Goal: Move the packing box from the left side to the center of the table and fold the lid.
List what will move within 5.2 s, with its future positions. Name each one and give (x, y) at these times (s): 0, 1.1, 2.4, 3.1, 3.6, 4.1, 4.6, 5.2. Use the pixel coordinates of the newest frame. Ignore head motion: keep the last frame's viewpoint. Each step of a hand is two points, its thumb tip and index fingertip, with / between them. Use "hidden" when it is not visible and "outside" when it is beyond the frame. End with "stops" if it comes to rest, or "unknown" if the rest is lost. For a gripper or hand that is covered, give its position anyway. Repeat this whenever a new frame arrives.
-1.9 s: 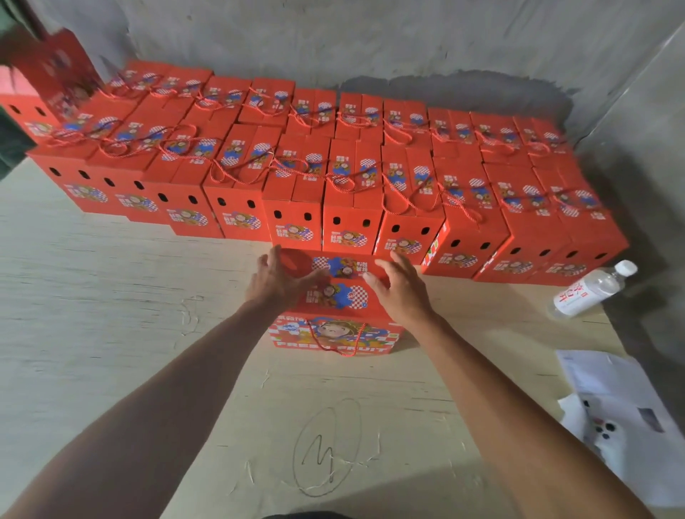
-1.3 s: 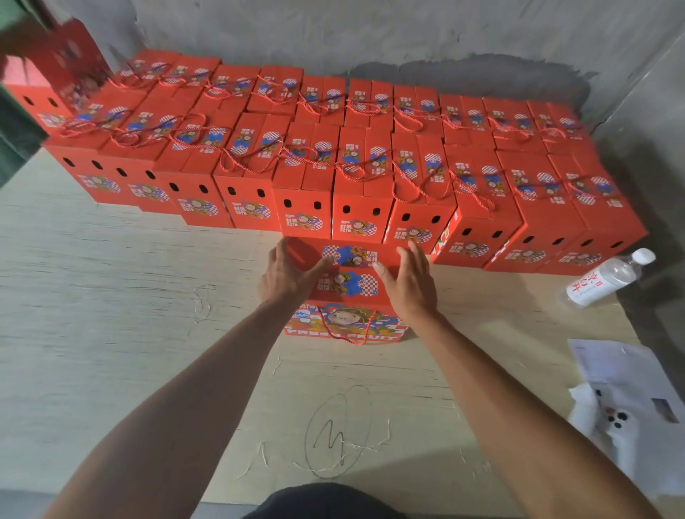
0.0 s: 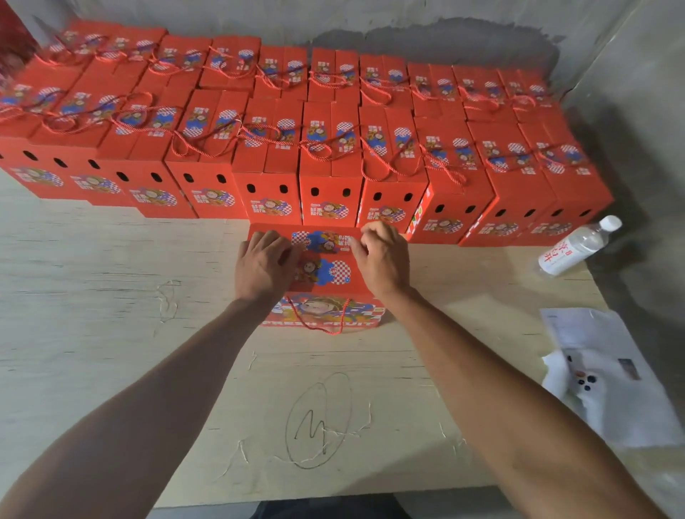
left hand: (296, 249)/(287, 257) (325, 302)/(305, 252) (312, 279)/(298, 294) (304, 254)/(292, 239) (305, 262)/(287, 229) (292, 258)/(271, 227) (269, 269)/(273, 262) (242, 301)/(256, 274)
right hand: (355, 240)/(368, 251) (338, 252)/(350, 249) (371, 259)/(374, 278) (399, 264)/(420, 244) (363, 270)/(371, 277) (368, 278)/(358, 267) (368, 277)/(356, 269) (377, 319)/(365, 273)

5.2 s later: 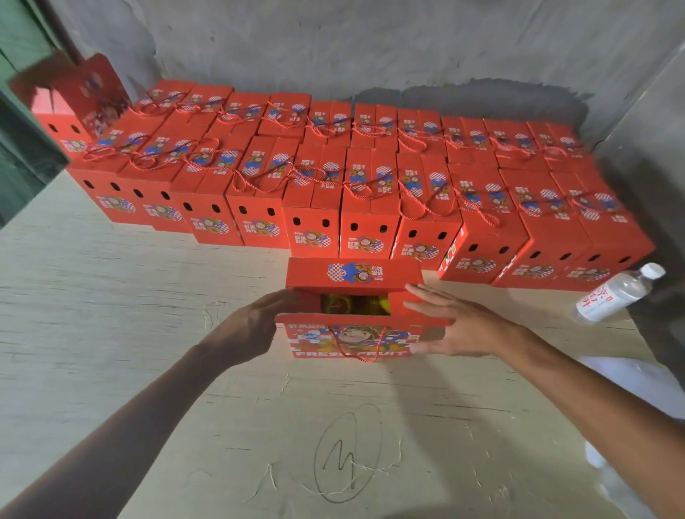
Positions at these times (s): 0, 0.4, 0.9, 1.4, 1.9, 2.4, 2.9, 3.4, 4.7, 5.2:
left hand: (287, 323)/(303, 298) (315, 298)/(294, 270) (294, 275)/(295, 293) (315, 287)/(307, 279) (325, 299)/(317, 289) (299, 266)/(297, 296) (333, 290)/(327, 283) (335, 277)/(327, 278) (355, 282)/(347, 285) (367, 289)/(378, 258)
right hand: (414, 349)/(402, 304) (415, 283)/(411, 285) (409, 300)/(424, 285) (413, 338)/(423, 288) (410, 339)/(428, 286) (420, 290)/(428, 272) (410, 285)/(413, 290) (406, 284)/(403, 288) (379, 288)/(389, 290) (390, 290)/(391, 293)

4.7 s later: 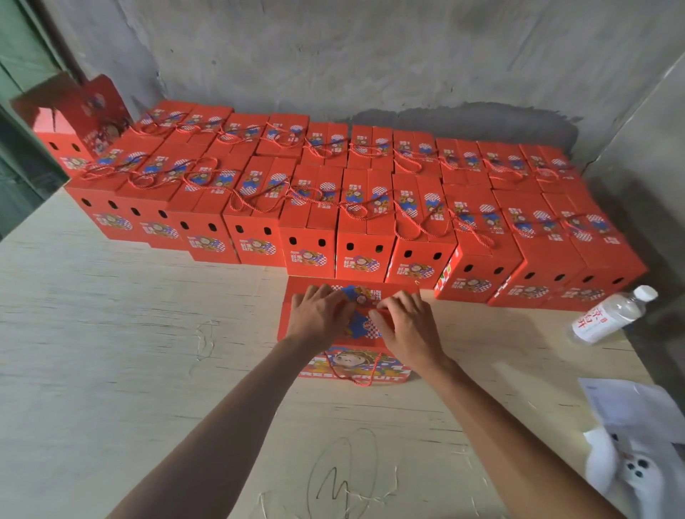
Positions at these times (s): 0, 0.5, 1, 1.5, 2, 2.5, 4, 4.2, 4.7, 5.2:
red cardboard fruit gift box with rope handles: (351, 330) (351, 330) (350, 334) (350, 331) (348, 325) (349, 327) (352, 329) (351, 328) (357, 332) (324, 343)
left hand: (350, 304)/(342, 307) (362, 311)/(374, 280) (358, 317)/(376, 283) (369, 319)/(399, 286) (369, 300)/(378, 290) (369, 305)/(372, 291) (314, 297)/(307, 301) (313, 297)/(305, 300) (322, 311)/(331, 330) (309, 293)/(299, 327)
right hand: (374, 311)/(384, 312) (385, 313)/(386, 316) (369, 338)/(386, 322) (387, 330)/(389, 322) (387, 312)/(389, 312) (395, 310)/(400, 310) (410, 309)/(415, 309) (407, 306)/(422, 293) (385, 294)/(409, 293) (349, 327)/(341, 363)

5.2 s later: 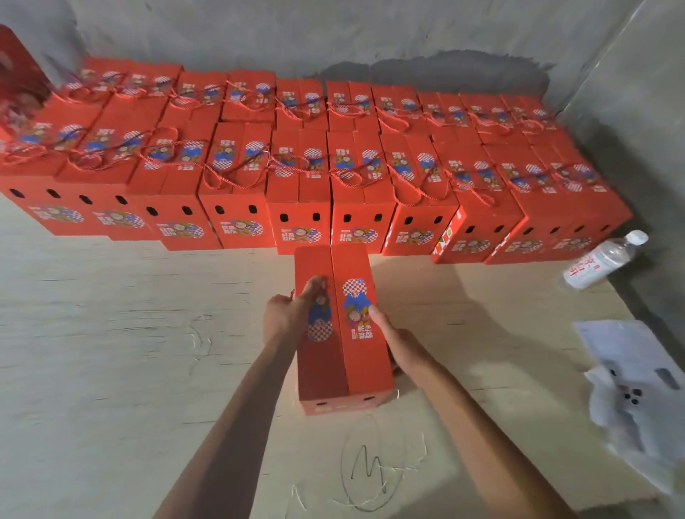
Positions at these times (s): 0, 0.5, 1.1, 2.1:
red cardboard fruit gift box with rope handles: (341, 326) (340, 340) (76, 352) outside
left hand: (319, 275)/(310, 312) (310, 240)/(316, 272) outside/(16, 273) outside
right hand: (369, 306)/(359, 344) (330, 267)/(319, 279) (19, 235)/(34, 270) outside

